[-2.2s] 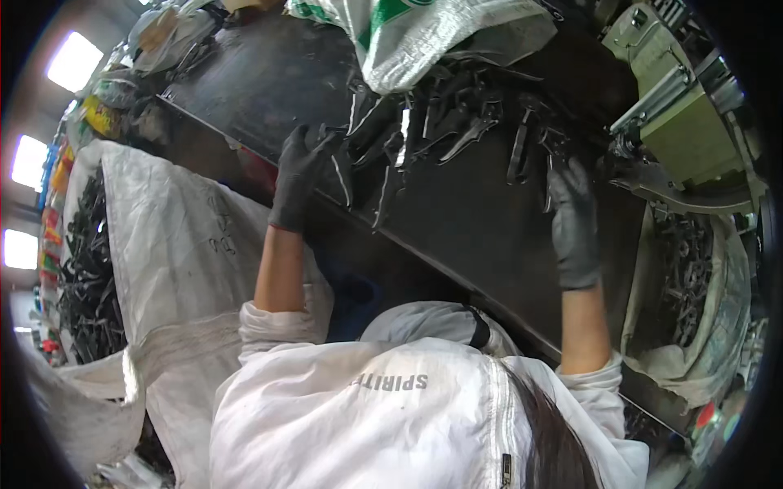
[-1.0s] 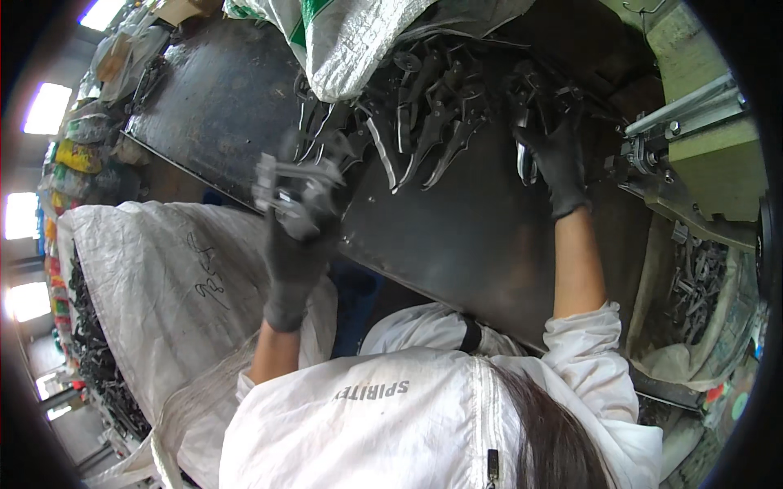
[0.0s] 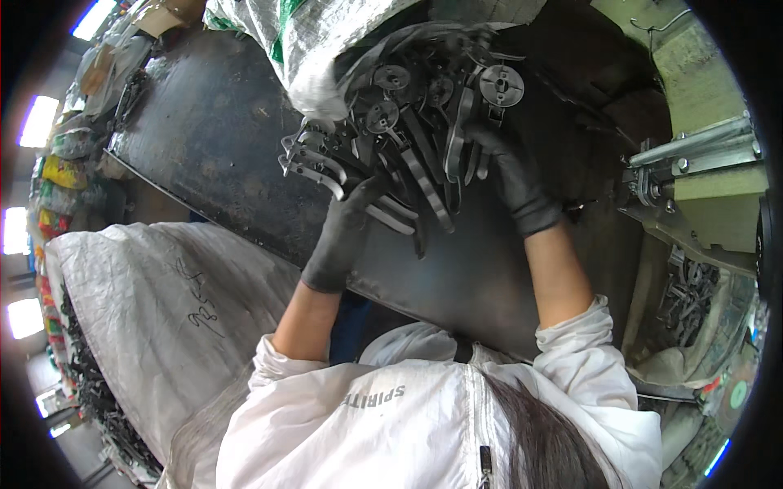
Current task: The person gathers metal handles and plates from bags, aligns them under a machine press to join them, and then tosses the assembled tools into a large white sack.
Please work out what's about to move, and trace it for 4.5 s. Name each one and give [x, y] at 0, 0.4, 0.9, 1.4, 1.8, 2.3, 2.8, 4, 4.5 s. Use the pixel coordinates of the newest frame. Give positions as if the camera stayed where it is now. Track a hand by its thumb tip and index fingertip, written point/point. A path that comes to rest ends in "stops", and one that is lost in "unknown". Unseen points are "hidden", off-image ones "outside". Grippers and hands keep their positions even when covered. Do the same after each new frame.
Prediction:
bunch of assembled metal clamps: [404, 134] [414, 125] [398, 127] [400, 139] [462, 219] [534, 143] hidden hidden hidden
left hand: [386, 196]/[392, 178] [396, 145]/[402, 143] [359, 157]/[377, 142] [370, 188]/[383, 177] [439, 334]/[439, 302] [515, 401]/[515, 386] outside [592, 152]/[600, 125] [531, 108]/[537, 84]
right hand: [478, 130]/[463, 120] [493, 103]/[483, 86] [485, 90]/[458, 76] [504, 110]/[465, 100] [569, 257]/[528, 219] [707, 305]/[699, 296] unknown

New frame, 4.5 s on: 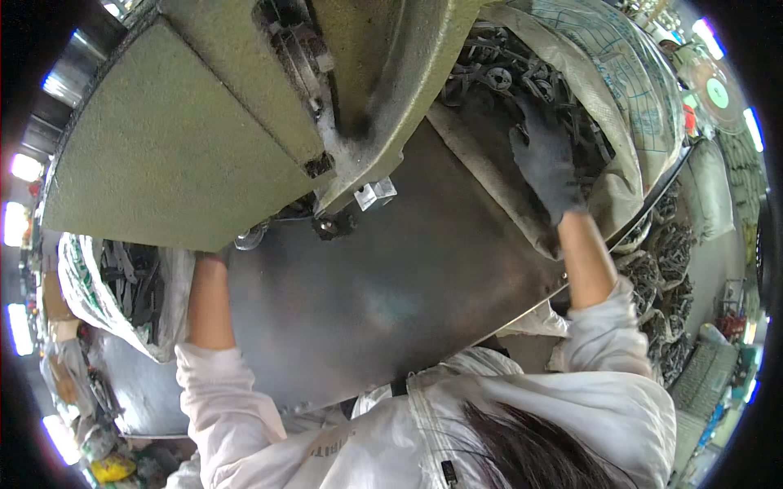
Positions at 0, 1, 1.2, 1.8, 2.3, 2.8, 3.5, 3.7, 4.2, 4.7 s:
curved metal handle: hidden [271, 286] [287, 321] [317, 317] [297, 288] [308, 289] [326, 291] [331, 305] [316, 331] [316, 331]
metal clamp body with round pads: hidden [409, 210] [406, 207] [362, 273] [331, 278] [323, 268] [332, 276] [343, 283] [270, 327] [270, 327]
curved metal handle: hidden [232, 329] [232, 329] [232, 329] [232, 329] [232, 289] [261, 294] [299, 293] [296, 274] [300, 254]
metal clamp body with round pads: hidden hidden hidden hidden hidden hidden hidden hidden [418, 168] [351, 226]
left hand: [245, 195]/[231, 174] [265, 289]/[257, 271] [282, 310]/[280, 297] [337, 308]/[321, 286] [310, 250]/[322, 239] [243, 269]/[236, 262] [281, 294]/[269, 279] [328, 302]/[319, 286] [304, 272]/[314, 262] [308, 246]/[323, 238]
right hand: [515, 127]/[523, 98] [455, 154]/[428, 137] [414, 204]/[407, 182] [382, 211]/[371, 196] [335, 229]/[329, 220] [346, 237]/[340, 223] [351, 238]/[348, 232] [351, 243]/[346, 233] [424, 154]/[410, 137] [335, 230]/[330, 224]

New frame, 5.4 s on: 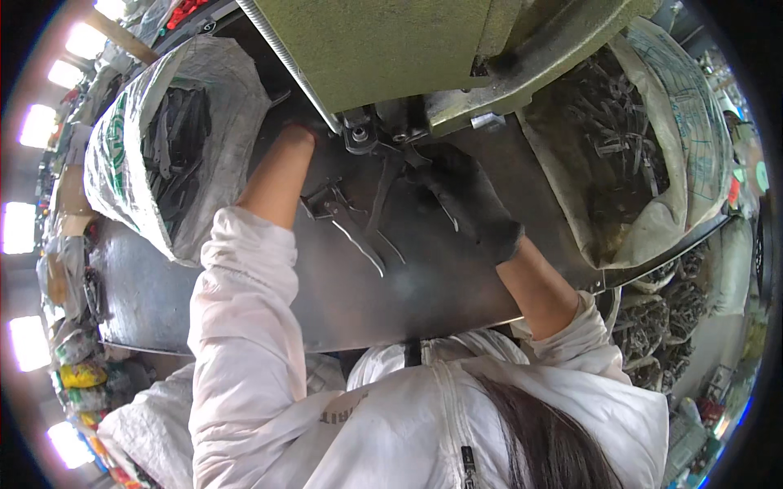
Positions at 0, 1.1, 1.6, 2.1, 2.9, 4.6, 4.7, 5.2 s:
curved metal handle: [384, 183] [358, 249] stops
metal clamp body with round pads: [428, 174] hidden hidden hidden [326, 239] stops
curved metal handle: hidden [335, 218] [371, 182] [387, 172] [388, 183] [381, 262] stops
metal clamp body with round pads: hidden [630, 176] [496, 167] [434, 175] [432, 177] [353, 235] stops
curved metal handle: hidden hidden hidden hidden [241, 110] [278, 179] [290, 169] [279, 165]
left hand: [337, 115]/[333, 99] [343, 216]/[352, 216] [375, 190]/[379, 193] [383, 169]/[392, 171] [248, 116]/[231, 94] [278, 194]/[287, 176] [286, 192]/[294, 177] [263, 176]/[268, 159]
right hand: [418, 174]/[417, 158] [614, 196]/[610, 168] [498, 162]/[495, 146] [415, 164]/[410, 156] [419, 162]/[419, 159] [507, 202]/[511, 175] [600, 171]/[605, 145] [592, 150]/[587, 140]

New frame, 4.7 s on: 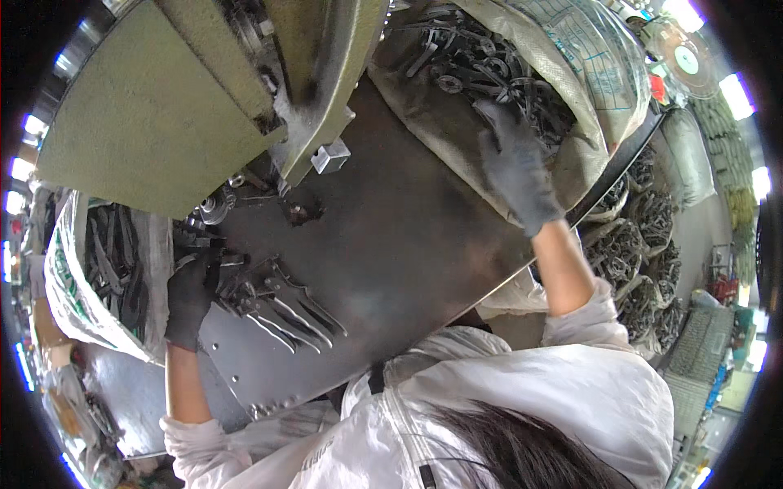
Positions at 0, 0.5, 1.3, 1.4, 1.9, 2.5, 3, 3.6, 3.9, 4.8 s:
curved metal handle: [208, 251] [192, 254] [326, 256] [335, 249] [279, 268] [298, 262] [291, 269] [274, 242] [272, 237] [266, 230]
metal clamp body with round pads: hidden [468, 108] [395, 165] [395, 165] [395, 165] [395, 165] [395, 165] hidden hidden hidden
metal clamp body with round pads: hidden hidden [501, 88] [517, 93] [416, 129] [416, 129] [416, 129] hidden hidden hidden
metal clamp body with round pads: hidden hidden hidden hidden hidden [455, 119] [452, 151] [330, 203] [340, 179] [305, 220]
left hand: [212, 272]/[214, 256] [182, 270]/[182, 251] [330, 256]/[341, 251] [341, 250]/[351, 249] [293, 272]/[303, 269] [297, 261]/[311, 259] [288, 266]/[303, 263] [269, 240]/[284, 237] [264, 237]/[277, 230] [271, 224]/[287, 218]
right hand: [485, 132]/[480, 104] [473, 115]/[466, 107] [503, 114]/[519, 78] [509, 123]/[522, 88] [511, 145]/[505, 113] [458, 111]/[457, 97] [462, 159]/[459, 145] [328, 195]/[320, 184] [329, 172]/[326, 163] [301, 218]/[292, 205]

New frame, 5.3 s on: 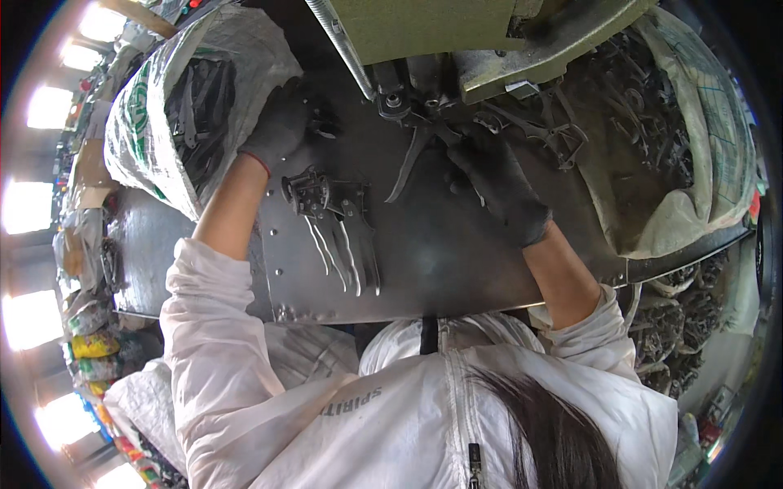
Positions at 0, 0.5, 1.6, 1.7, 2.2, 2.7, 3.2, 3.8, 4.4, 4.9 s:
curved metal handle: [411, 156] [433, 170] hidden hidden [364, 203] [364, 203] [364, 203] hidden hidden hidden
metal clamp body with round pads: [455, 149] [459, 153] [354, 166] [354, 166] [354, 166] [354, 166] [354, 166] hidden hidden hidden
curved metal handle: hidden [323, 98] [421, 146] [421, 144] [415, 156] [409, 158] [448, 166] [413, 197] [379, 228] [379, 228]
metal clamp body with round pads: hidden hidden [511, 150] [493, 151] [452, 149] [445, 150] [474, 150] [461, 180] [345, 186] [345, 186]
curved metal handle: hidden hidden hidden hidden hidden [269, 112] [310, 147] [442, 158] [410, 146] [408, 139]
metal clamp body with round pads: hidden hidden hidden hidden hidden [518, 121] [518, 121] [518, 121] [509, 121] [464, 138]
left hand: [308, 112]/[316, 92] [331, 92]/[331, 71] [415, 145]/[420, 141] [418, 137]/[422, 136] [367, 125]/[368, 110] [271, 120]/[287, 116] [305, 162]/[310, 136] [425, 157]/[440, 166] [412, 144]/[415, 148] [412, 137]/[426, 140]
right hand: [455, 147]/[447, 133] [457, 162]/[452, 143] [485, 128]/[478, 111] [466, 132]/[458, 118] [455, 147]/[450, 133] [454, 152]/[449, 127] [463, 153]/[452, 138] [451, 162]/[441, 147] [492, 116]/[485, 97] [451, 125]/[442, 121]

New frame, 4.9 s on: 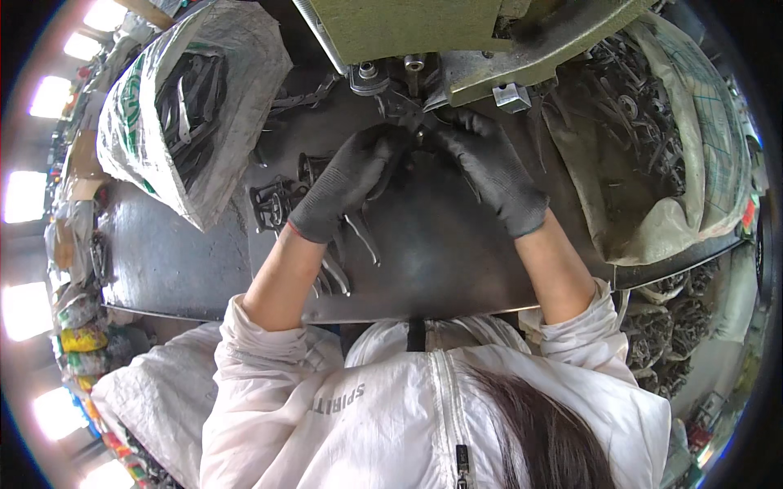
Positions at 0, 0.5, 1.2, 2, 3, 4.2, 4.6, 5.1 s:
curved metal handle: [394, 141] [402, 162] [426, 173] hidden hidden hidden hidden hidden
metal clamp body with round pads: [450, 141] [447, 153] [453, 162] hidden hidden hidden hidden hidden
curved metal handle: hidden hidden [266, 95] [383, 156] [398, 158] hidden [397, 243] [397, 243]
metal clamp body with round pads: hidden hidden hidden [539, 123] [449, 148] [447, 195] [361, 240] [361, 240]
curved metal handle: hidden hidden hidden hidden hidden [436, 160] [382, 164] [404, 132]
metal clamp body with round pads: hidden hidden hidden hidden hidden hidden [551, 89] [455, 133]
left hand: [398, 139]/[413, 142] [349, 118]/[356, 105] [258, 74]/[262, 67] [392, 163]/[387, 155] [384, 155]/[389, 148] [430, 165]/[443, 166] [391, 159]/[396, 162] [408, 137]/[416, 133]
right hand: [438, 128]/[430, 123] [431, 136]/[428, 137] [441, 154]/[436, 151] [537, 118]/[533, 92] [436, 144]/[435, 135] [455, 153]/[453, 139] [548, 80]/[546, 65] [440, 139]/[433, 129]

